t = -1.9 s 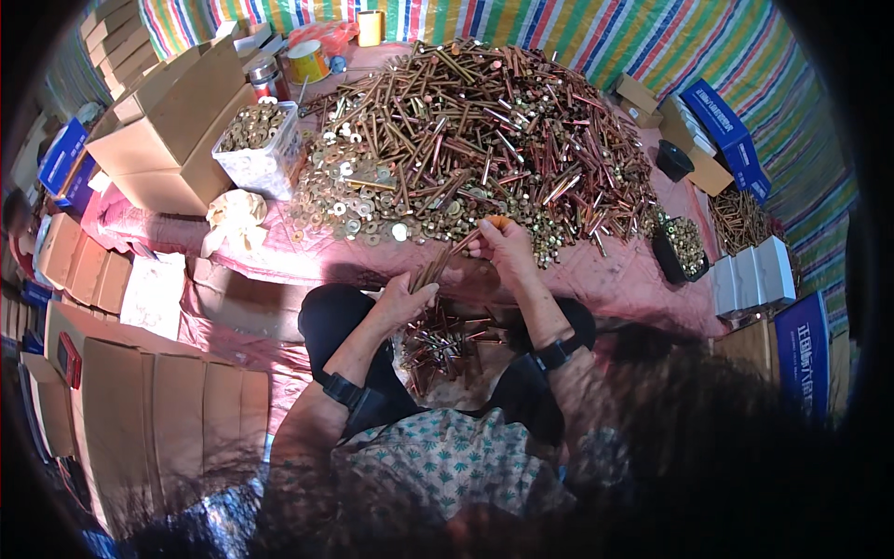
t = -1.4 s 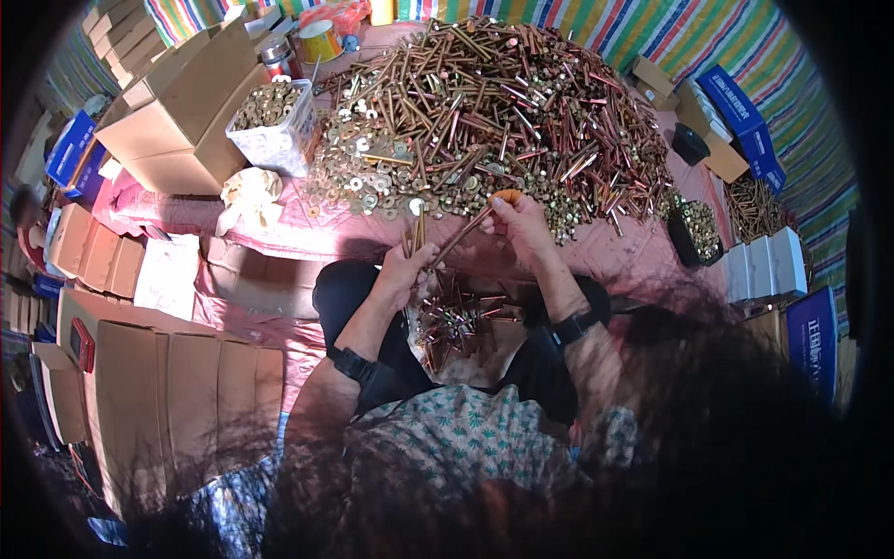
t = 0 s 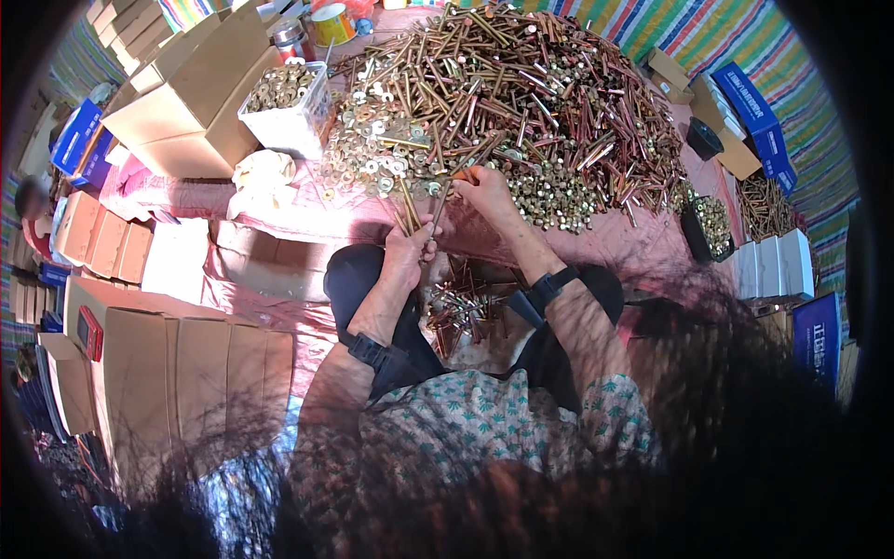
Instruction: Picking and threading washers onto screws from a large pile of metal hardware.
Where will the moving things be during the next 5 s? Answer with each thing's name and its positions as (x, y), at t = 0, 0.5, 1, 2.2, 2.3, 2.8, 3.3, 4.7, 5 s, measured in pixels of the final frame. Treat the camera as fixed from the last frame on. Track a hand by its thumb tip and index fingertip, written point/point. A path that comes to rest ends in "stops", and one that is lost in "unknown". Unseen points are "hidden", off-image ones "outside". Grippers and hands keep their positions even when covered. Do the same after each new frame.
bunch of long brass-colored screws: (408, 217) (408, 213) (424, 222) (404, 216) (403, 217) (415, 218) (425, 219) stops
copper-colored metal sleeve: (440, 207) (437, 209) (471, 201) (435, 205) (432, 206) (446, 209) (460, 214) (461, 219) (465, 222)
left hand: (430, 223)/(428, 217) (431, 223)/(429, 215) (446, 231)/(443, 222) (423, 218)/(423, 211) (422, 216)/(420, 209) (436, 222)/(436, 216) (445, 226)/(444, 217) (446, 230)/(448, 224) (448, 233)/(451, 227)
right hand: (454, 185)/(457, 182) (453, 191)/(451, 181) (499, 163)/(489, 162) (455, 198)/(453, 192) (458, 203)/(459, 203) (485, 189)/(475, 182) (485, 190)/(476, 181) (484, 200)/(481, 197) (480, 199)/(485, 200)

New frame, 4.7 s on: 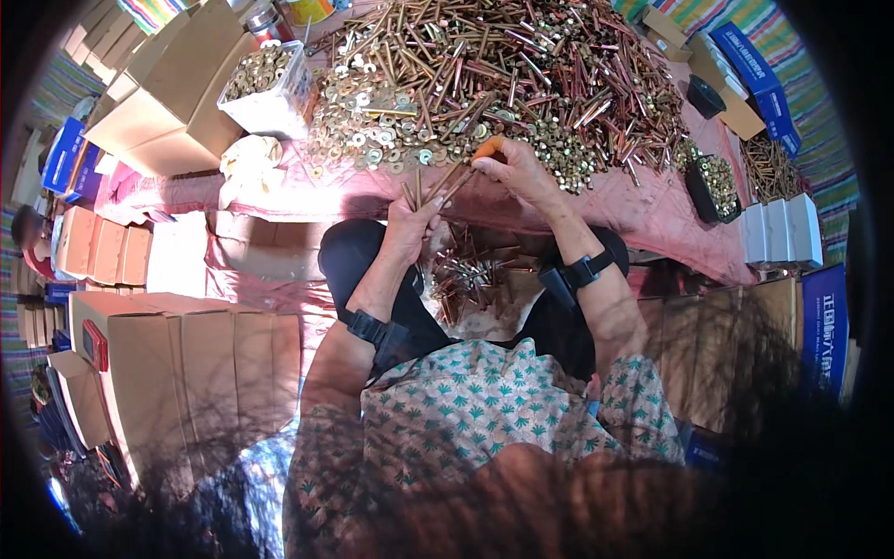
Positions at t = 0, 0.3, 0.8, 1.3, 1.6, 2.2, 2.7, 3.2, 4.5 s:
bunch of long brass-colored screws: (419, 193) (422, 195) (423, 198) (435, 207) (404, 188) (405, 182) (405, 182) (402, 185) (409, 190)
copper-colored metal sleeve: (455, 186) (460, 189) (460, 194) (484, 225) hidden hidden hidden hidden hidden
left hand: (441, 199)/(443, 192) (443, 201)/(446, 195) (445, 204)/(448, 201) (452, 217)/(459, 219) (423, 192)/(433, 186) (425, 185)/(431, 175) (425, 183)/(422, 173) (421, 186)/(420, 177) (427, 194)/(426, 186)
right hand: (478, 165)/(475, 162) (474, 164)/(479, 164) (481, 174)/(477, 168) (492, 153)/(499, 163) (469, 143)/(462, 136) (456, 126)/(457, 115) (439, 151)/(439, 153) (451, 157)/(455, 156) (471, 151)/(468, 142)

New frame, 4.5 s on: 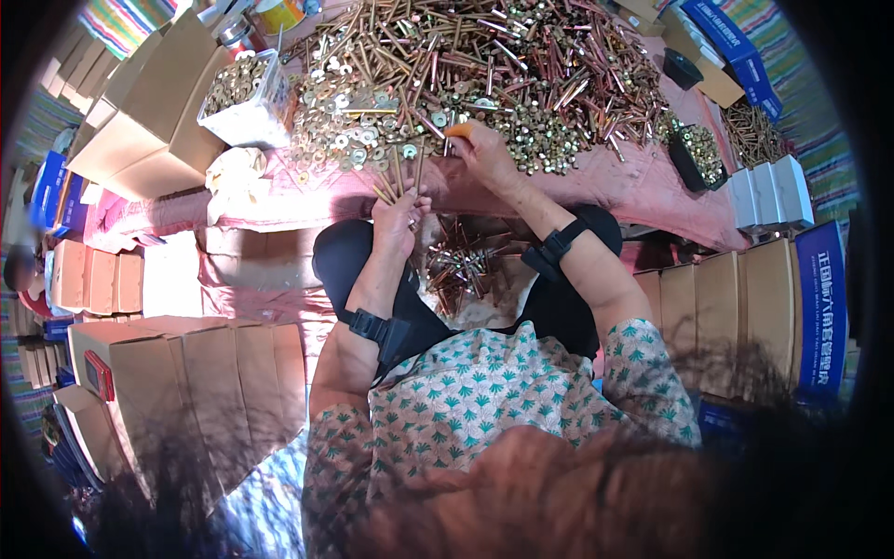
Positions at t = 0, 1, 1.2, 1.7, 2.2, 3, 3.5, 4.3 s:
bunch of long brass-colored screws: (395, 186) (403, 185) (401, 186) (405, 183) (403, 166) (399, 169) (407, 188) (396, 185)
copper-colored metal sleeve: hidden (466, 130) (459, 135) (442, 166) (431, 145) (436, 154) (441, 188) (433, 171)
small brass nut: hidden hidden hidden hidden hidden (447, 127) (447, 135) (446, 149)
left hand: (414, 188)/(412, 180) (423, 189)/(421, 183) (421, 188)/(421, 183) (425, 189)/(423, 178) (397, 173)/(395, 165) (425, 170)/(425, 163) (428, 202)/(420, 178) (424, 194)/(424, 188)
right hand: (453, 141)/(450, 132) (479, 105)/(474, 100) (473, 113)/(468, 112) (459, 136)/(456, 136) (420, 140)/(419, 135) (458, 126)/(450, 118) (455, 154)/(449, 149) (455, 152)/(450, 144)

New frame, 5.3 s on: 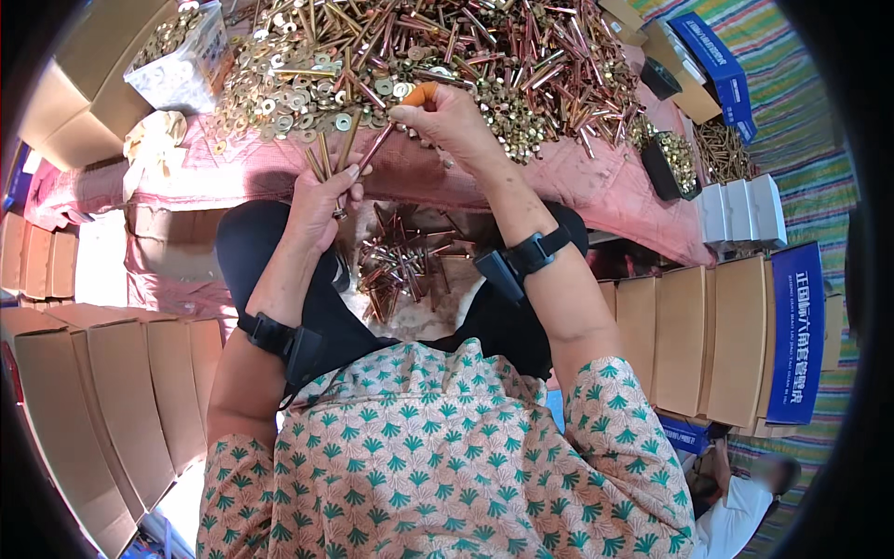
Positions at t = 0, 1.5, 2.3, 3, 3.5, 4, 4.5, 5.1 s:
bunch of long brass-colored screws: (327, 161) (322, 160) (330, 170) (325, 176) (322, 165) (336, 169) (314, 161) (301, 167)
copper-colored metal sleeve: hidden hidden hidden hidden (382, 94) (378, 131) (362, 133) (340, 137)
left hand: (355, 165)/(359, 159) (342, 159)/(353, 162) (350, 164)/(358, 173) (348, 164)/(354, 160) (347, 164)/(351, 161) (358, 168)/(358, 162) (341, 155)/(349, 151) (331, 157)/(331, 151)
right hand: (395, 118)/(395, 110) (392, 87)/(389, 86) (382, 102)/(385, 98) (370, 109)/(371, 97) (385, 83)/(383, 86) (385, 108)/(384, 111) (353, 148)/(355, 146) (407, 124)/(405, 119)

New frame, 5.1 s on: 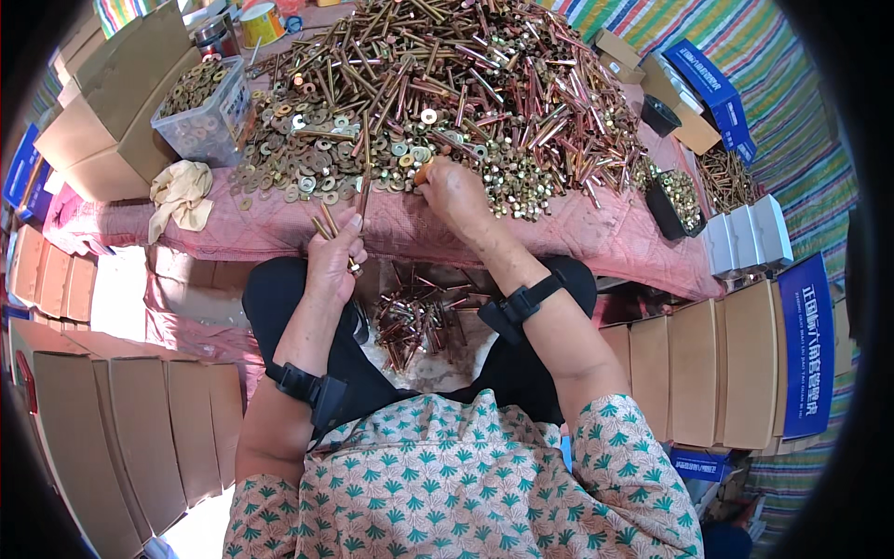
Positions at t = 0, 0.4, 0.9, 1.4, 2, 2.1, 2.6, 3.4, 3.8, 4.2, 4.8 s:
bunch of long brass-colored screws: (327, 225) (338, 225) (352, 227) (354, 230) (358, 230) (360, 230) (369, 237) (362, 237) (356, 234) (349, 225) (368, 223)
copper-colored metal sleeve: (363, 197) (379, 197) (399, 209) (401, 214) (402, 216) (407, 218) (415, 230) hidden hidden hidden hidden
copper-colored metal sleeve: hidden hidden hidden hidden hidden hidden hidden (408, 169) (375, 159) hidden hidden
small brass nut: hidden (415, 175) (414, 180) (415, 184) (417, 193) hidden hidden hidden hidden hidden hidden
left hand: (355, 216)/(355, 210) (368, 221)/(368, 212) (384, 229)/(383, 221) (384, 233)/(387, 228) (388, 234)/(391, 229) (390, 235)/(392, 230) (396, 244)/(398, 240) (368, 222)/(378, 212) (367, 230)/(373, 224) (358, 226)/(365, 217) (378, 227)/(384, 225)
right hand: (425, 184)/(424, 180) (422, 178)/(420, 172) (422, 178)/(416, 170) (418, 184)/(412, 176) (413, 187)/(418, 186) (417, 189)/(421, 190) (428, 200)/(428, 202) (419, 173)/(423, 163) (374, 174)/(375, 161) (372, 186)/(372, 175) (389, 190)/(391, 182)

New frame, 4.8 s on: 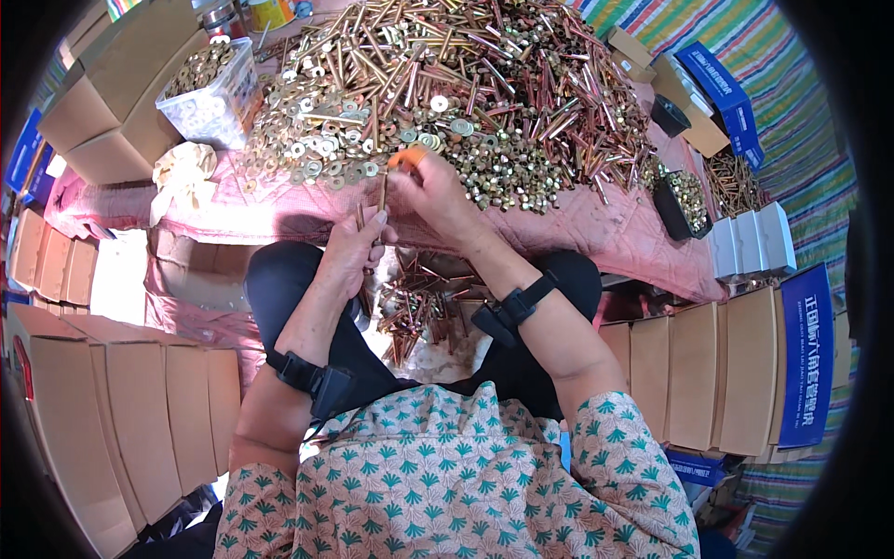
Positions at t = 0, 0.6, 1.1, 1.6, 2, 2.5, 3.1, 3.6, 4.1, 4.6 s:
bunch of long brass-colored screws: (373, 210) (383, 220) (371, 219) (339, 213) (344, 214) (351, 215) (362, 217) stops
copper-colored metal sleeve: hidden (430, 174) (417, 199) (376, 184) (384, 188) (394, 192) (409, 201) (410, 201) (413, 206) (413, 209)
small brass nut: hidden hidden hidden hidden hidden (422, 175) (430, 171) (430, 170) (432, 181) (441, 179)
left hand: (384, 214)/(389, 212) (395, 226)/(400, 217) (394, 220)/(398, 210) (368, 205)/(374, 195) unknown
right hand: (396, 177)/(399, 168) (442, 149)/(439, 155) (430, 173)/(430, 177) (460, 164)/(459, 158) (439, 186)/(440, 183) (427, 179)/(427, 170) (432, 177)/(431, 165) (433, 173)/(430, 160) (435, 181)/(429, 167) (428, 183)/(433, 179)

